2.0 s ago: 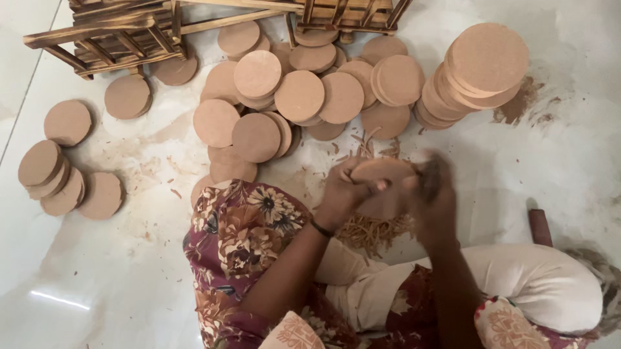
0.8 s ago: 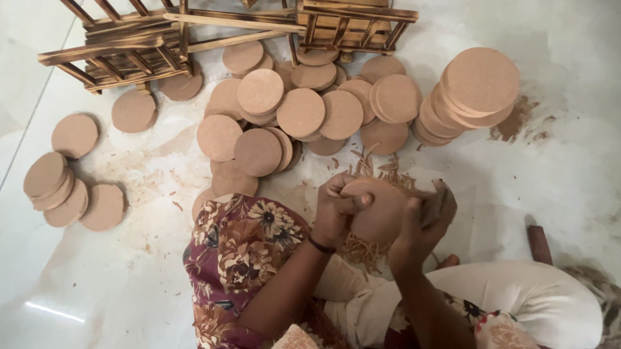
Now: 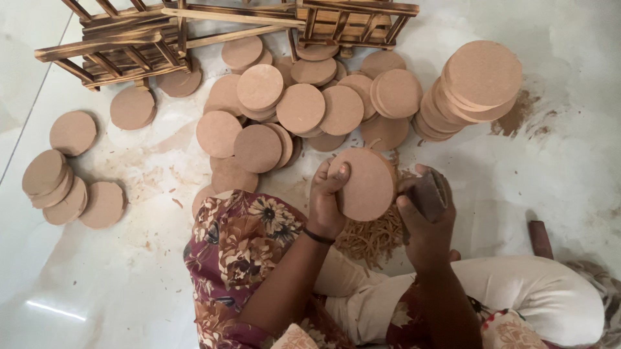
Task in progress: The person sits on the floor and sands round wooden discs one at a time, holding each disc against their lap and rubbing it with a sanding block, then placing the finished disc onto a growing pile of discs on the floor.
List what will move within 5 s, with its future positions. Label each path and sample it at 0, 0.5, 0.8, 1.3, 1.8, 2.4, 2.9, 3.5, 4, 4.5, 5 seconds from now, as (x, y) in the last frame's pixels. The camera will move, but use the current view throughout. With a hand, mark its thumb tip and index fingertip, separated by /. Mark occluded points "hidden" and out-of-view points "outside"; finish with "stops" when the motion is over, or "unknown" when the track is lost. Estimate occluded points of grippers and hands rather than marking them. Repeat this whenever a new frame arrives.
dark folded sanding block: (430, 195) (429, 193) (431, 194) (420, 192) (424, 203) (427, 186) (416, 189) (414, 191) (410, 181) (430, 185) (375, 200)
round wooden disc: (362, 184) (366, 193) (362, 188) (365, 192) (384, 190) (381, 206) (373, 205) (371, 208) (354, 189) (386, 182) (360, 179)
left hand: (344, 167)/(349, 161) (352, 173)/(352, 169) (347, 170)/(350, 164) (348, 171)/(351, 169) (366, 183)/(368, 173) (373, 187)/(379, 173) (364, 190)/(369, 175) (361, 180)/(368, 178) (344, 165)/(349, 169) (366, 175)/(359, 168) (347, 169)/(370, 165)
right hand: (400, 197)/(410, 173) (409, 198)/(419, 172) (405, 200)/(421, 170) (403, 196)/(410, 172) (401, 197)/(427, 175) (418, 178)/(411, 166) (418, 174)/(404, 170) (412, 188)/(404, 176) (398, 179)/(399, 167) (403, 186)/(427, 165) (366, 196)/(385, 171)

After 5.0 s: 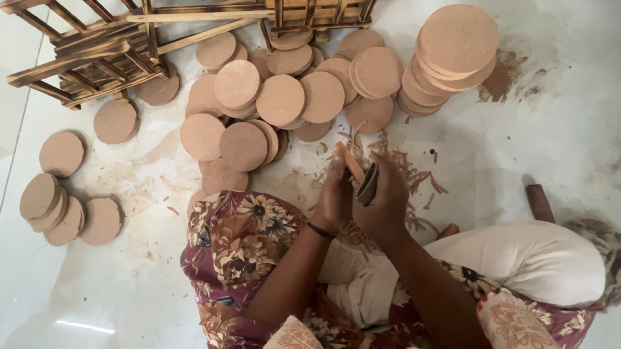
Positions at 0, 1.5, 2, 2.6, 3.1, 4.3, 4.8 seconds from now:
dark folded sanding block: (368, 184) (378, 173) (430, 153) (429, 157) (397, 166) (435, 166) (454, 148)
round wooden disc: (351, 165) hidden (393, 194) (371, 174) (371, 188) (354, 159) (236, 167)
left hand: (336, 156)/(360, 150) (379, 188)/(385, 175) (405, 213)/(401, 179) (369, 191)/(369, 175) (383, 207)/(385, 185) (335, 172)/(337, 156) (199, 154)/(173, 143)
right hand: (359, 181)/(374, 153) (356, 182)/(390, 140) (417, 142)/(417, 146) (432, 140)/(448, 126) (388, 166)/(421, 132) (423, 149)/(447, 135) (451, 136)/(453, 130)

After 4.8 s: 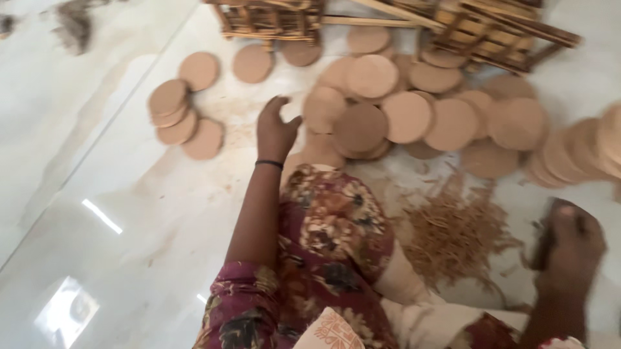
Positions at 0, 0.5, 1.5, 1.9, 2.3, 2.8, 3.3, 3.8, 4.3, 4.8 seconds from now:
dark folded sanding block: (551, 231) (555, 240) (564, 264) (527, 245) (497, 229) (505, 226) (508, 227) (509, 225) (497, 235) (524, 229)
round wooden disc: (203, 139) (209, 138) (524, 272) (480, 233) (483, 227) (484, 226) (481, 237) (480, 233) (479, 222) (480, 218)
left hand: (302, 121)/(286, 102) (236, 133)/(190, 138) (489, 247)/(474, 199) (444, 208)/(446, 199) (450, 210)/(452, 204) (449, 216)/(456, 203) (461, 218)/(457, 205) (461, 220)/(454, 206) (440, 201)/(440, 189) (451, 205)/(451, 189)
right hand: (556, 217)/(558, 212) (558, 224)/(544, 218) (530, 253)/(543, 224) (518, 234)/(526, 220) (521, 211)/(484, 202) (514, 212)/(497, 206) (481, 233)/(494, 204) (503, 212)/(492, 204) (502, 223)/(510, 212) (504, 222)/(514, 202)

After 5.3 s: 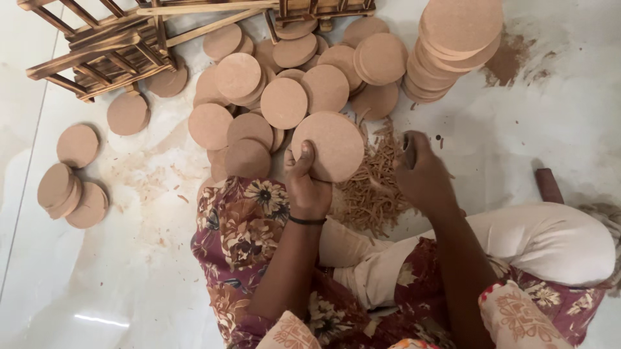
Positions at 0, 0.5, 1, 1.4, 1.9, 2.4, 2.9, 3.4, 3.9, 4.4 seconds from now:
dark folded sanding block: (408, 152) (414, 173) (405, 160) (402, 165) (430, 150) (431, 153) (426, 163) (441, 146) (435, 148) (392, 176)
round wooden disc: (328, 146) (321, 141) (346, 149) (350, 151) (329, 137) (376, 167) (373, 160) (381, 163) (386, 159) (373, 180)
left hand: (306, 145)/(305, 135) (299, 146)/(295, 137) (320, 151)/(323, 144) (327, 157)/(324, 153) (315, 147)/(305, 139) (376, 181)/(373, 167) (365, 169)/(357, 151) (368, 169)/(374, 149) (375, 176)/(375, 161) (375, 183)/(380, 170)
right hand: (396, 161)/(410, 136) (388, 170)/(424, 135) (385, 171)/(398, 138) (386, 169)/(405, 136) (402, 155)/(424, 129) (429, 139)/(411, 136) (420, 153)/(437, 133) (422, 141)/(432, 124) (407, 161)/(419, 126) (394, 161)/(406, 142)

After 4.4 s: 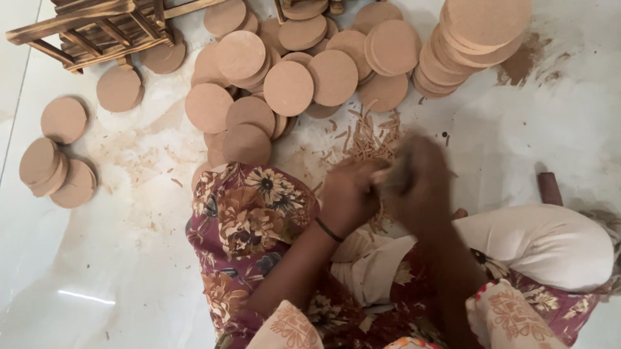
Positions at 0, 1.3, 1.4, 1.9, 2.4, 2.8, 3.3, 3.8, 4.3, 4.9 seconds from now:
dark folded sanding block: (398, 172) (417, 158) (420, 157) (440, 157) (465, 155) (454, 154) (448, 152) (431, 162) (441, 160) (440, 158)
round wooden disc: (376, 174) (340, 118) stops
round wooden disc: (74, 184) (74, 184) (74, 184) (84, 181) (137, 185) (404, 177) (388, 154) (388, 159) (387, 156) (380, 153)
left hand: (377, 178)/(385, 165) (155, 136)/(110, 135) (142, 164)/(90, 168) (118, 163)/(57, 186) (139, 195)/(149, 185) (392, 162)/(393, 148) (379, 159)/(377, 148) (384, 158)/(379, 148) (372, 144)/(370, 139) (352, 136)/(357, 138)
right hand: (400, 156)/(415, 138) (406, 144)/(411, 149) (410, 146)/(416, 150) (429, 151)/(437, 148) (458, 130)/(455, 126) (442, 153)/(451, 134) (448, 129)/(431, 122) (437, 127)/(424, 122) (441, 134)/(437, 122) (456, 125)/(432, 128)

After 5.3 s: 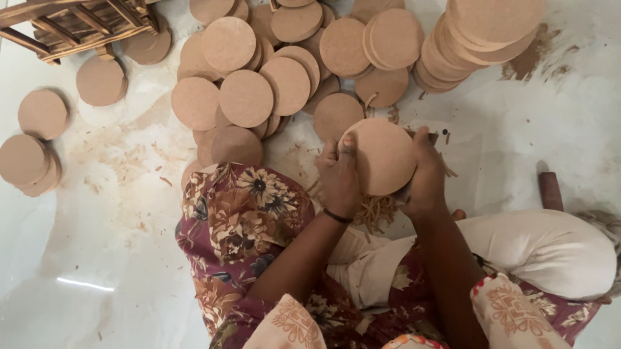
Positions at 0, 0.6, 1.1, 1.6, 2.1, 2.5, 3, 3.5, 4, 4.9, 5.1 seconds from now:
dark folded sanding block: (419, 150) (435, 146) (454, 139) (439, 160) (441, 159) (425, 147) (437, 147) (439, 163) (430, 144) (448, 148) (455, 148)
round wooden disc: (378, 156) (388, 138) (372, 143) (390, 159) (391, 167) (396, 180) (383, 154) (393, 163) (394, 163) (366, 144) (366, 143)
left hand: (350, 138)/(351, 157) (371, 140)/(365, 132) (367, 144)/(363, 131) (393, 156)/(387, 141) (396, 169)/(393, 150) (398, 183)/(393, 167) (384, 148)/(370, 134) (397, 161)/(388, 140) (392, 162)/(385, 145) (348, 137)/(356, 124) (344, 134)/(353, 124)
right hand: (427, 130)/(399, 131) (413, 143)/(415, 122) (430, 138)/(435, 122) (461, 125)/(434, 120) (462, 120)/(438, 114) (432, 127)/(414, 128) (417, 143)/(427, 122) (463, 122)/(427, 123) (447, 124)/(421, 126) (419, 143)/(443, 118) (426, 146)/(450, 120)

